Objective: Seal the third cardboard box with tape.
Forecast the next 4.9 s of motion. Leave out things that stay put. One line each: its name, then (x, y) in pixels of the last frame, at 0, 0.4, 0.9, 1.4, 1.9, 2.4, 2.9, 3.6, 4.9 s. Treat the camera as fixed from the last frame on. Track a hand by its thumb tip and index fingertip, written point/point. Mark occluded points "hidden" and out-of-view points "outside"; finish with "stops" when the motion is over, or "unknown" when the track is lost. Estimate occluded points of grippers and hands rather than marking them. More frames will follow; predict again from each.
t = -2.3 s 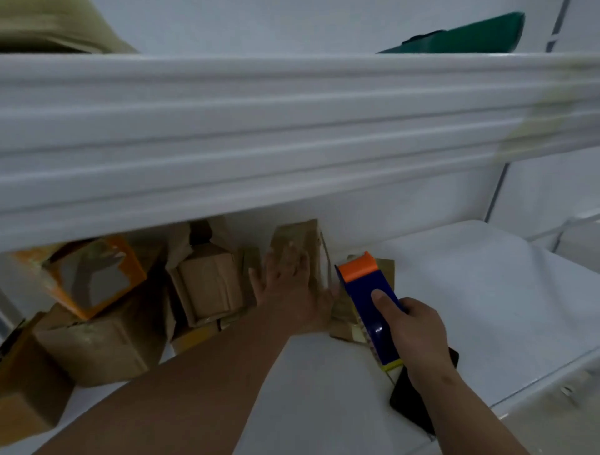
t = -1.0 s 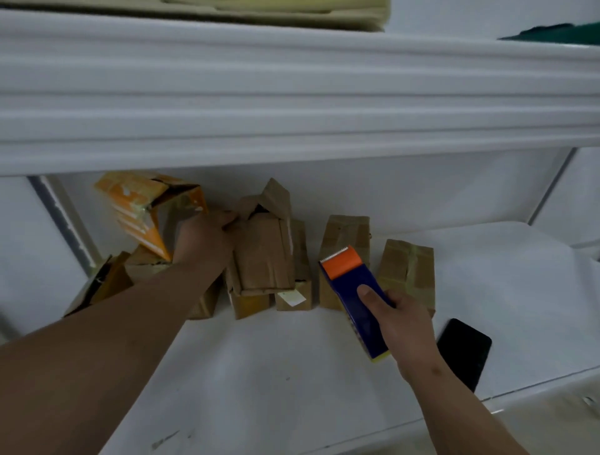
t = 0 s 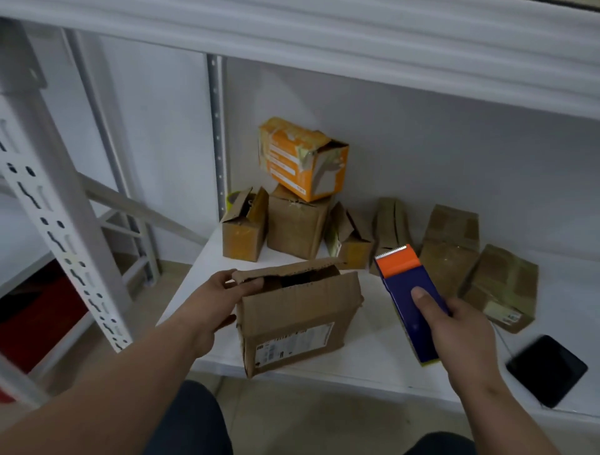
blue and orange tape dispenser: (412, 302) (378, 295) (420, 250) (361, 263) (362, 255) (348, 287) (345, 331) (334, 356) (362, 291)
brown cardboard box with large shipping label: (297, 316) (298, 317) (306, 326) (303, 328) (308, 327) (304, 332) stops
left hand: (262, 282)/(250, 274) (249, 278)/(257, 269) (260, 288)/(270, 259) (278, 299)/(273, 269) (283, 286)/(275, 247) (304, 234)/(311, 238) (283, 280)/(302, 282) (268, 303)/(293, 299) (209, 258)/(215, 257)
right hand: (416, 288)/(418, 315) (378, 284)/(384, 306) (421, 250)/(421, 271) (355, 273)/(372, 282) (365, 262)/(372, 264) (359, 297)/(356, 279) (373, 351)/(351, 321) (360, 367)/(342, 351) (356, 277)/(366, 288)

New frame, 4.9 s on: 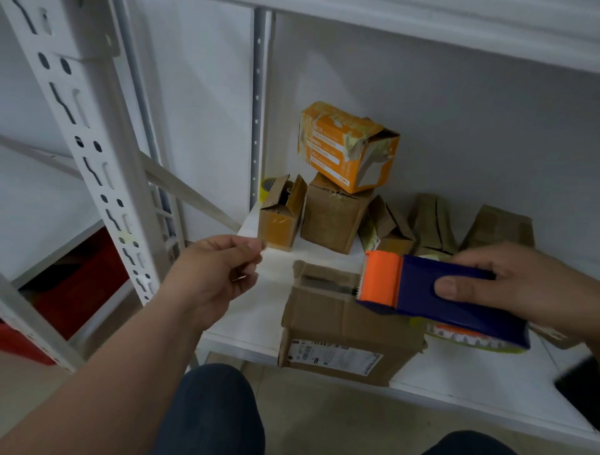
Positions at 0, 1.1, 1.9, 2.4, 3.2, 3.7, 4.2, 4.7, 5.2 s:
blue and orange tape dispenser: (441, 300) (409, 290) (407, 291) (406, 291) (408, 288) (427, 287) (523, 302) (502, 312) (476, 323)
left hand: (259, 247)/(266, 247) (271, 248)/(274, 249) (265, 288)/(265, 289) (290, 299)/(288, 289) (327, 337)/(335, 262) (323, 338)/(330, 257) (325, 341)/(328, 259) (323, 339)/(330, 260) (400, 369)/(401, 280)
right hand: (448, 286)/(435, 295) (371, 273)/(395, 280) (368, 272)/(393, 280) (365, 274)/(393, 281) (373, 277)/(400, 282) (397, 270)/(416, 280) (493, 281)/(508, 297) (468, 292)/(487, 301) (448, 306)/(464, 313)

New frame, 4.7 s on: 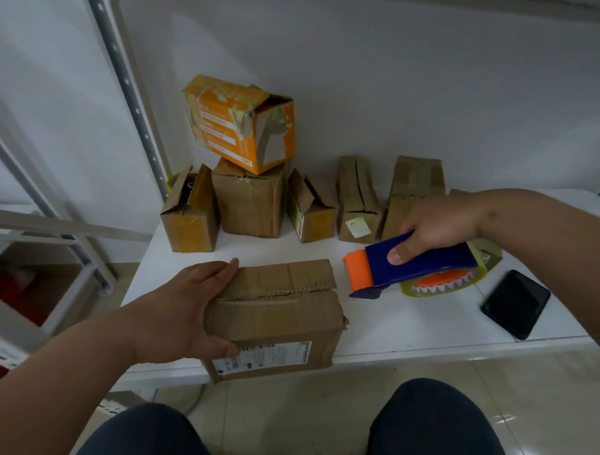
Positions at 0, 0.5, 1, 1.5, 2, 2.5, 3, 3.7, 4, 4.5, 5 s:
blue and orange tape dispenser: (414, 265) (394, 282) (395, 300) (411, 294) (407, 296) (388, 302) (388, 304) (395, 317) (394, 323) (398, 344) (379, 384)
brown cardboard box with large shipping label: (274, 319) (272, 317) (272, 315) (273, 314) (272, 315) (270, 314) (271, 316) (263, 290) (264, 294) (259, 295) (259, 295)
left hand: (241, 348)/(239, 256) (327, 354)/(316, 258) (332, 336)/(319, 259) (331, 337)/(318, 258) (328, 337)/(316, 258) (331, 336)/(320, 257) (328, 342)/(343, 278) (307, 330)/(316, 263) (309, 308)/(303, 256) (311, 291)/(303, 259) (322, 341)/(318, 345)
right hand: (381, 255)/(401, 257) (366, 273)/(384, 275) (375, 283)/(385, 293) (397, 281)/(403, 289) (384, 288)/(405, 293) (359, 288)/(376, 292) (366, 285)/(382, 293) (388, 297)/(400, 318) (392, 303)/(403, 327) (415, 340)/(403, 345) (400, 397)/(373, 373)

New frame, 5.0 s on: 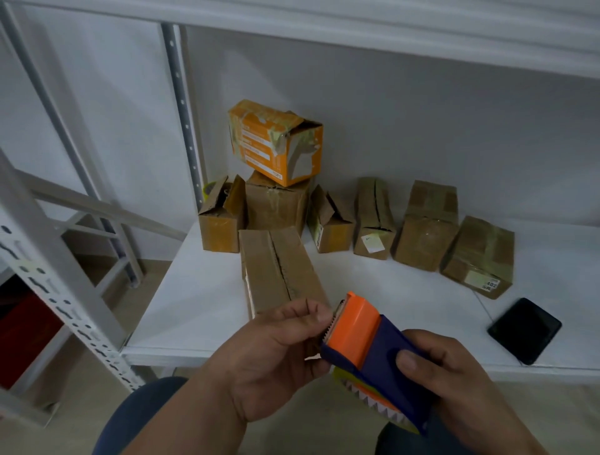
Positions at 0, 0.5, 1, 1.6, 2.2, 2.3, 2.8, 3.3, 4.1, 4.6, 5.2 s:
blue and orange tape dispenser: (381, 361) (379, 364) (353, 348) (409, 294) (398, 263) (398, 263) (380, 277) (376, 280) (374, 314) (375, 319) (378, 302)
left hand: (335, 318)/(332, 322) (299, 293)/(325, 325) (285, 301)/(294, 308) (214, 271)/(221, 267) (231, 285)/(232, 287) (232, 287)/(235, 288) (251, 309)/(252, 302) (247, 306)/(235, 272) (316, 325)/(305, 261) (319, 319)/(303, 261) (315, 321)/(308, 269)
right hand: (397, 364)/(377, 358) (403, 364)/(382, 357) (371, 356)/(355, 330) (400, 276)/(409, 292) (367, 253)/(388, 258) (366, 254)/(386, 258) (351, 266)/(368, 269) (351, 272)/(368, 273) (354, 298)/(364, 308) (351, 300)/(360, 309) (362, 279)/(378, 298)

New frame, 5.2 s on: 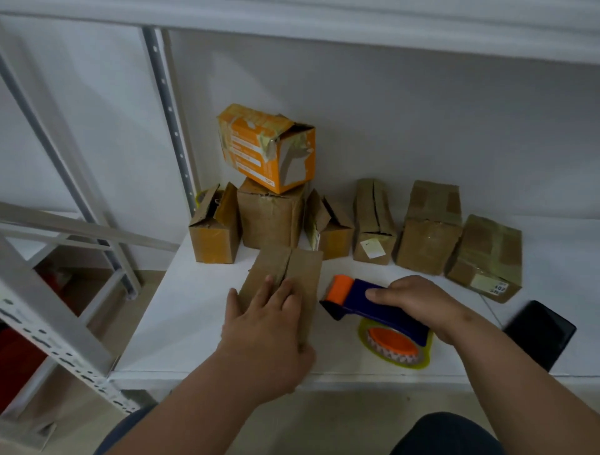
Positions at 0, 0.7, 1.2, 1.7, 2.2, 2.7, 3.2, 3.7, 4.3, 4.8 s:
blue and orange tape dispenser: (379, 316) (395, 326) (394, 329) (392, 330) (379, 373) (349, 392) (407, 317) (399, 288) (387, 294) (389, 298)
brown cardboard box with large shipping label: (278, 305) (272, 314) (266, 308) (282, 310) stops
left hand: (311, 340)/(303, 283) (275, 326)/(296, 276) (310, 353)/(288, 291) (299, 325)/(293, 276) (327, 319)/(330, 331) (278, 316)/(288, 337) (201, 291)/(211, 298) (220, 305)/(224, 313) (231, 317)/(234, 324) (242, 322)/(238, 324)
right hand: (361, 292)/(379, 311) (392, 303)/(401, 321) (391, 308)/(404, 331) (400, 321)/(399, 329) (410, 383)/(388, 362) (369, 412)/(353, 360) (411, 315)/(408, 315) (370, 270)/(387, 280) (357, 279)/(377, 283) (363, 284)/(376, 288)

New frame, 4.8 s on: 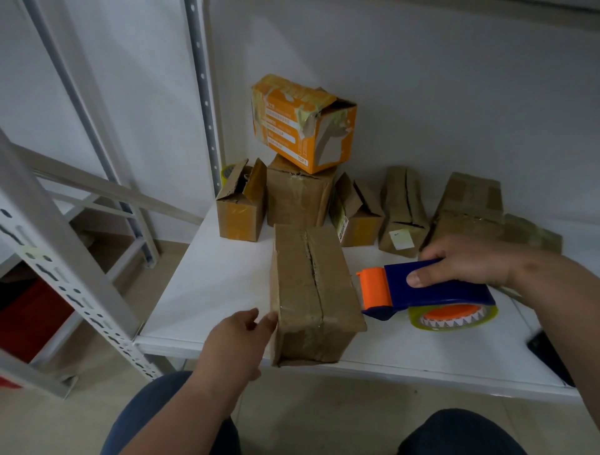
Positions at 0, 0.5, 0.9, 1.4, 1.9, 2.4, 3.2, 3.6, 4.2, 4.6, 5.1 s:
blue and orange tape dispenser: (427, 293) (424, 298) (432, 306) (425, 306) (414, 317) (418, 332) (420, 338) (417, 329) (434, 324) (408, 327) (408, 332)
left hand: (271, 302)/(265, 304) (359, 325)/(341, 253) (351, 327)/(342, 261) (355, 329)/(361, 273) (350, 327)/(361, 277) (352, 325)/(372, 281) (354, 327)/(373, 304) (354, 330)/(371, 307) (371, 324)/(360, 316) (359, 317)/(360, 268) (359, 296)/(341, 237)
right hand: (401, 276)/(413, 282) (396, 283)/(413, 285) (424, 290)/(419, 297) (399, 293)/(417, 295) (384, 298)/(394, 303) (390, 302)/(397, 307) (401, 303)/(406, 313) (389, 294)/(404, 302) (417, 301)/(440, 317) (400, 306)/(415, 321) (404, 310)/(423, 331)

